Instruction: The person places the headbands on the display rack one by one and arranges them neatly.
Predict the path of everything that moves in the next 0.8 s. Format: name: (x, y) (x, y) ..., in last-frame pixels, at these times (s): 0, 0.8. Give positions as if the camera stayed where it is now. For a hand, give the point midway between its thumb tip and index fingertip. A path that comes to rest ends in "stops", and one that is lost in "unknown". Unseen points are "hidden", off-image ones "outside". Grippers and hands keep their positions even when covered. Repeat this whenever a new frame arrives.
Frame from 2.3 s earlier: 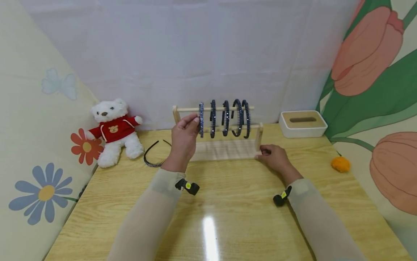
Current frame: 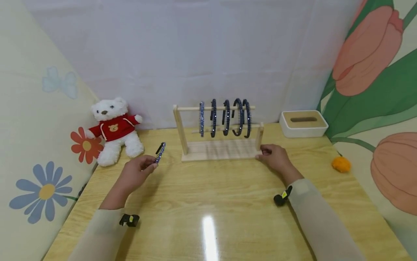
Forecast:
blue rhinestone headband: (160, 153) (148, 149)
left hand: (146, 162) (134, 141)

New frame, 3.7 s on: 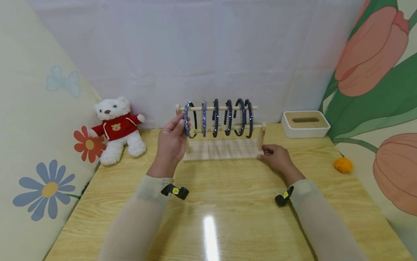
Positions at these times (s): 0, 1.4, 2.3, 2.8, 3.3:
left hand: (172, 117) (176, 119) (170, 121) (162, 132) (158, 145)

